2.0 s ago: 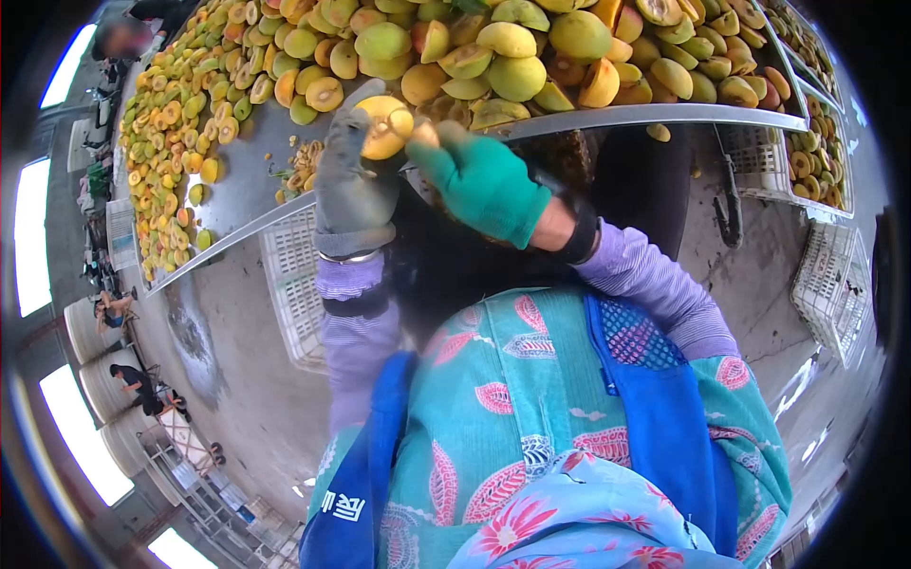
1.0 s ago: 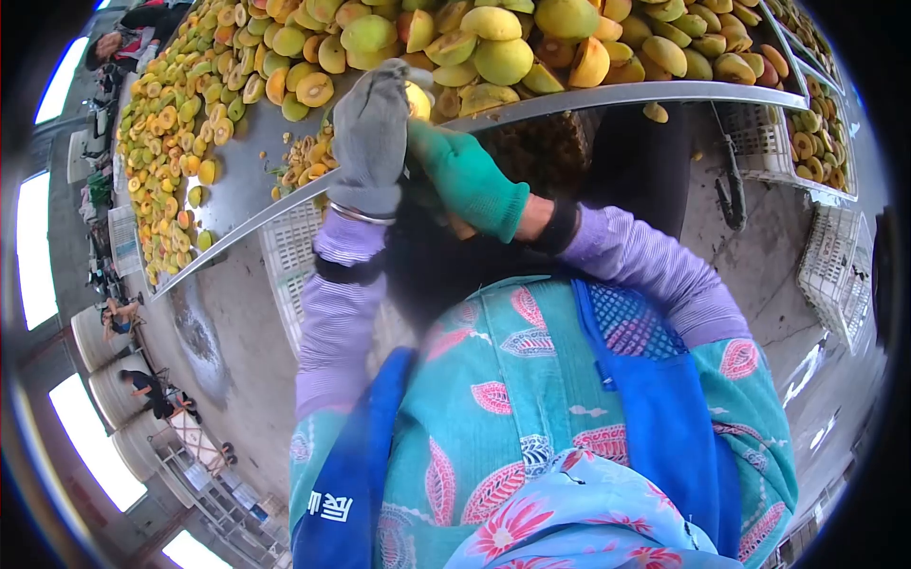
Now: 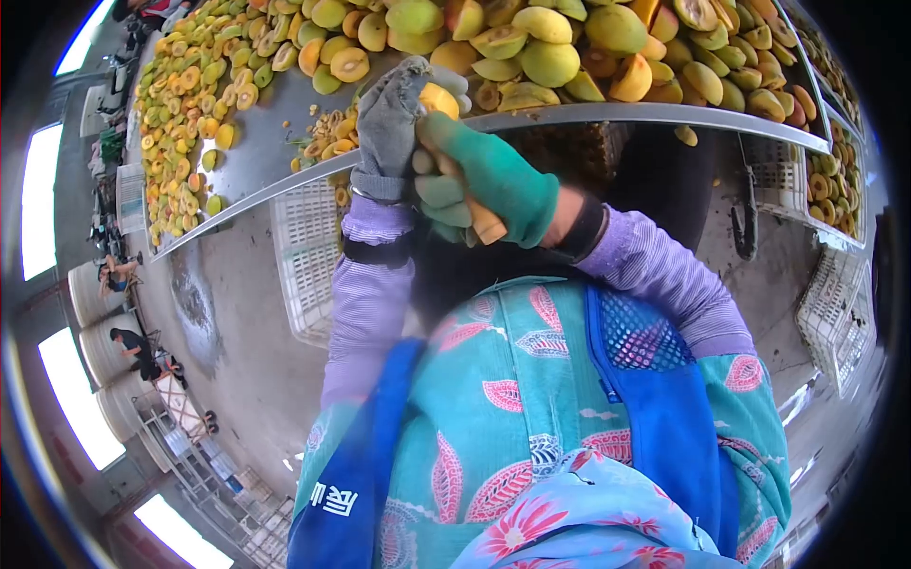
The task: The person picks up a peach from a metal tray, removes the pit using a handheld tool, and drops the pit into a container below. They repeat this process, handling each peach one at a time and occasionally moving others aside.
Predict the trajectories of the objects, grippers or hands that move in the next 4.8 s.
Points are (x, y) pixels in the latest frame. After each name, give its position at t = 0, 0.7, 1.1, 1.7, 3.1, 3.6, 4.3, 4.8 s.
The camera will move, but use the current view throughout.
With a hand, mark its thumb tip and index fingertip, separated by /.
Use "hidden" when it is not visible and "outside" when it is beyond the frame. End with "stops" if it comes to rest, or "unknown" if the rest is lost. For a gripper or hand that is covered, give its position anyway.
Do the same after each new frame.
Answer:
wooden-handled pitting tool: (455, 182) (475, 178) (411, 66) (500, 109) (450, 134) (471, 142) (496, 155) (424, 113)
yellow-green peach half: (437, 102) (306, 230) hidden hidden hidden hidden hidden hidden
yellow peach half: (349, 64) (349, 64) (349, 64) (349, 64) (444, 101) (449, 72) hidden hidden
yellow-green peach half: (326, 80) (326, 80) (326, 80) (326, 80) (326, 80) (326, 80) (358, 88) (398, 102)
pile of peach pits and scraps: (327, 137) (327, 137) (374, 143) (481, 167) hidden hidden hidden hidden
left hand: (414, 64)/(454, 80) (288, 165)/(286, 160) (409, 94)/(400, 83) (456, 147)/(443, 118) (417, 68)/(444, 72) (428, 31)/(467, 54) (347, 68)/(327, 69) (361, 80)/(385, 68)
right hand: (423, 117)/(425, 164) (440, 123)/(446, 164) (404, 68)/(420, 86) (487, 115)/(500, 118) (441, 125)/(442, 141) (448, 86)/(437, 124) (474, 104)/(468, 143) (416, 131)/(435, 132)

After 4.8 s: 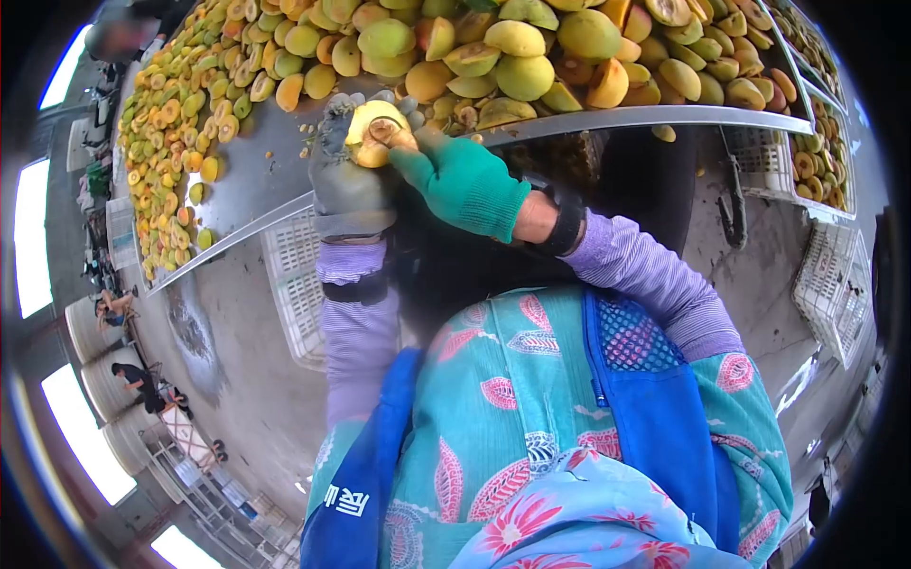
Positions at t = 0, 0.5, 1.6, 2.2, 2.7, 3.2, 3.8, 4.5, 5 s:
wooden-handled pitting tool: (403, 141) (420, 143) (441, 178) (493, 167) (391, 112) (385, 134) (444, 182) (433, 167) (434, 158)
yellow-green peach half: (376, 132) (411, 125) (409, 106) hidden hidden hidden hidden hidden hidden
yellow peach half: hidden hidden hidden hidden (341, 103) (358, 103) (415, 73) (422, 81) (400, 75)
left hand: (337, 114)/(360, 99) (387, 102)/(400, 96) (366, 81)/(414, 91) (402, 61)/(393, 16) (304, 102)/(336, 77) (327, 109)/(348, 94) (376, 48)/(407, 50) (404, 45)/(423, 62) (355, 66)/(396, 71)
right hand: (396, 162)/(416, 158) (414, 146)/(411, 178) (411, 125)/(432, 168) (472, 106)/(441, 152) (388, 123)/(411, 120) (374, 146)/(392, 156) (408, 101)/(411, 163) (398, 96)/(396, 147) (395, 96)/(390, 142)

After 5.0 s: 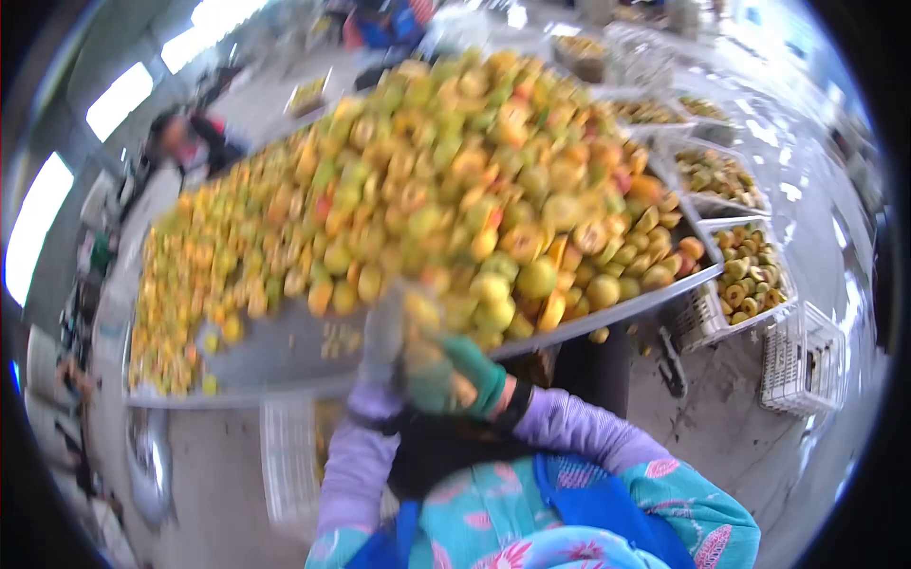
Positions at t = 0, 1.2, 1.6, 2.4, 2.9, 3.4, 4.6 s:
wooden-handled pitting tool: (444, 367) (399, 337) (423, 381) (460, 403) (411, 332) (412, 345) (423, 388)
orange peach half: (320, 296) (383, 328) (404, 325) (316, 423) hidden hidden hidden
yellow peach half: (344, 297) (344, 297) (344, 297) (344, 297) (361, 319) (402, 336) (389, 345)
left hand: (394, 301)/(416, 308) (374, 319)/(373, 308) (385, 310)/(391, 303) (325, 365)/(312, 361) (347, 303)/(363, 296) (398, 322)/(406, 313) (361, 335)/(387, 331)
right hand: (423, 329)/(421, 356) (394, 345)/(405, 352) (403, 348)/(406, 363) (438, 376)/(442, 398) (411, 339)/(421, 348) (411, 355)/(421, 356) (408, 354)/(421, 382)

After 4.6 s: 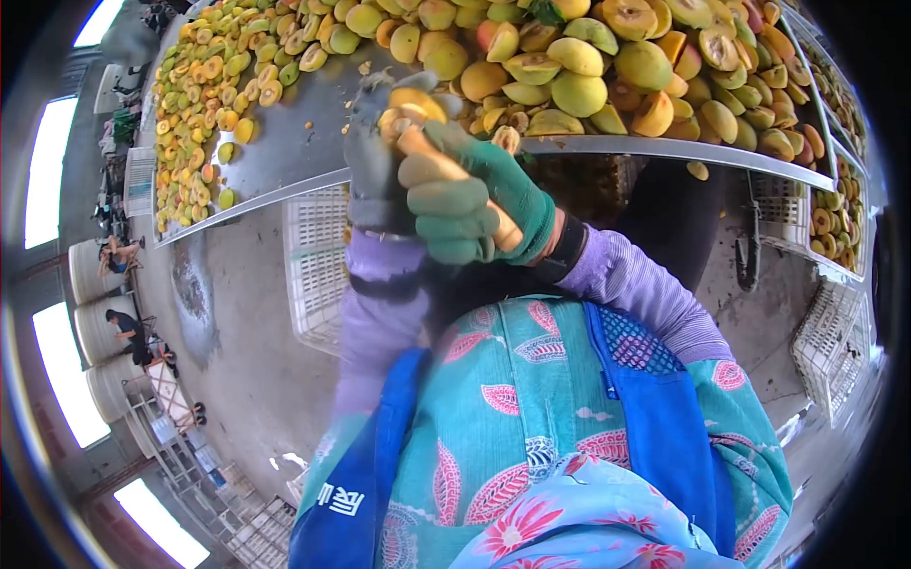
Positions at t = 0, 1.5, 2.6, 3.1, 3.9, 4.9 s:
wooden-handled pitting tool: (458, 182) (465, 120) (491, 190) (518, 192) (439, 104) (507, 167)
yellow peach half: hidden (460, 98) (478, 102) (333, 213) hidden hidden
yellow peach half: hidden (363, 61) (363, 61) (363, 61) (424, 88) (472, 71)
left hand: (370, 100)/(414, 93) (434, 94)/(439, 64) (452, 81)/(460, 71) (314, 165)/(325, 161) (391, 62)/(430, 62) (441, 57)/(470, 65)
right hand: (438, 124)/(454, 172) (460, 149)/(454, 131) (466, 120)/(462, 164) (499, 150)/(498, 190) (431, 114)/(449, 121) (485, 102)/(482, 159)

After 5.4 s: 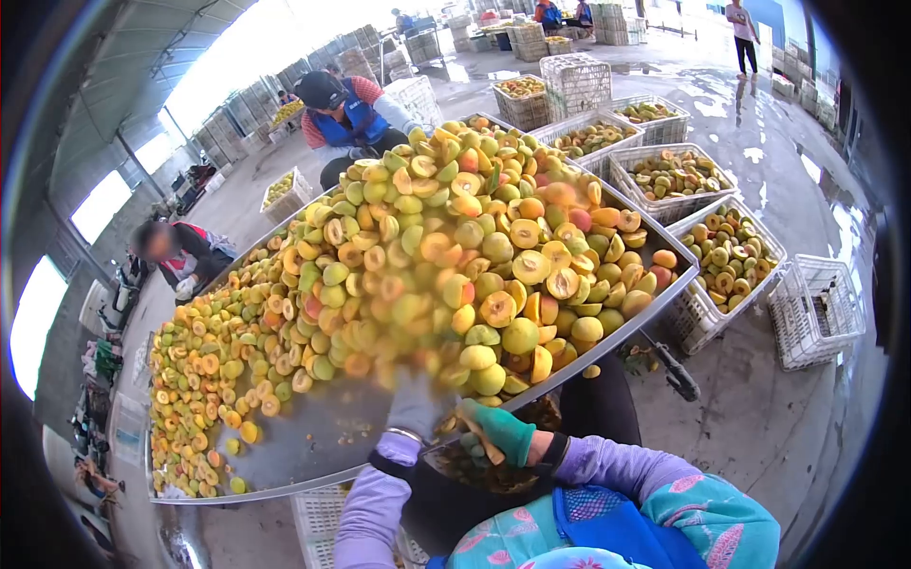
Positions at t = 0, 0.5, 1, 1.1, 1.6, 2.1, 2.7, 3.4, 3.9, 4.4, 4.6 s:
wooden-handled pitting tool: (480, 435) (478, 438) (425, 414) (425, 416) (437, 398) (441, 420) (459, 450) (484, 468) (416, 412) (432, 425) (431, 425)
yellow peach half: hidden hidden (403, 407) (404, 410) (410, 411) (425, 418) (438, 408) hidden hidden hidden hidden
yellow-orange peach half: hidden hidden hidden hidden hidden (382, 411) (382, 411) (382, 411) (400, 411) (415, 419) (421, 421)
left hand: (437, 399)/(417, 375) (386, 404)/(374, 383) (394, 411)/(394, 387) (388, 408)/(390, 388) (403, 409)/(406, 400) (420, 409)/(417, 394) (417, 392)/(442, 394) (366, 417)/(351, 407) (400, 428)/(391, 404) (413, 415)/(407, 400) (418, 417)/(410, 403)
right hand: (460, 401)/(458, 423) (464, 403)/(458, 430) (426, 420)/(437, 423) (422, 423)/(434, 425) (431, 404)/(437, 412) (435, 428)/(443, 435) (439, 424)/(438, 448) (458, 442)/(465, 465) (412, 420)/(424, 422) (427, 434)/(440, 435) (428, 435)/(439, 436)

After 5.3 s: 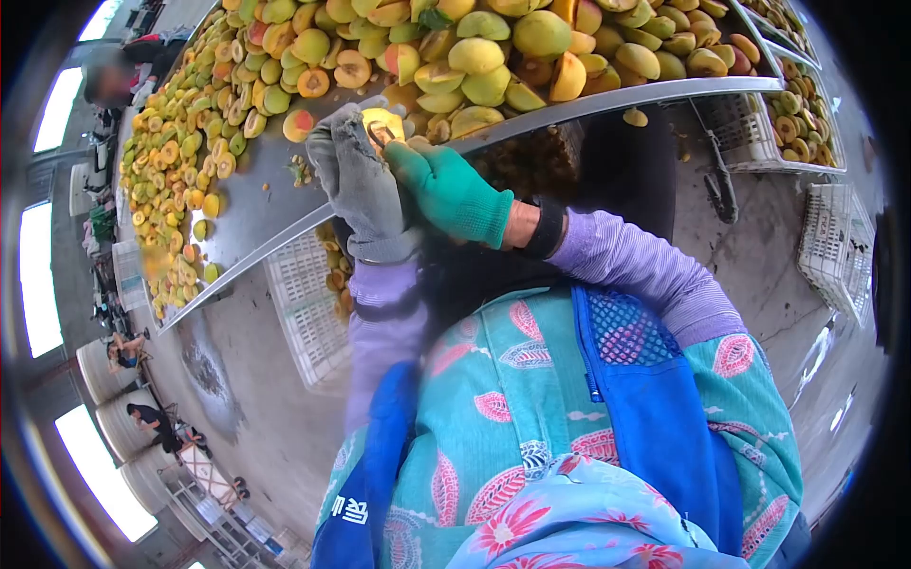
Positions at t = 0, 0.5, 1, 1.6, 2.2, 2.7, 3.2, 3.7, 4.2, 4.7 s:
wooden-handled pitting tool: (397, 147) (429, 167) (422, 193) (354, 237) (422, 173) (356, 154) (379, 162) (406, 201) (432, 173) (400, 192)
yellow-orange peach half: (382, 129) (406, 104) (392, 114) (310, 176) hidden hidden hidden hidden hidden hidden
yellow-green peach half: (310, 152) (310, 152) (310, 152) (310, 152) (300, 134) (333, 149) (360, 139) (392, 118) (397, 113) (376, 121)
left hand: (345, 124)/(354, 111) (370, 80)/(394, 88) (372, 94)/(400, 93) (276, 161)/(326, 148) (310, 137)/(310, 118) (306, 140)/(324, 122) (319, 129)/(339, 116) (376, 100)/(386, 90) (387, 85)/(384, 77) (346, 88)/(387, 90)
right hand: (390, 162)/(390, 165) (385, 118)/(394, 164) (373, 122)/(383, 183) (330, 183)/(334, 238) (384, 151)/(400, 176) (348, 167)/(379, 158) (365, 175)/(389, 172) (371, 143)/(378, 180) (379, 127)/(397, 161) (358, 139)/(366, 178)

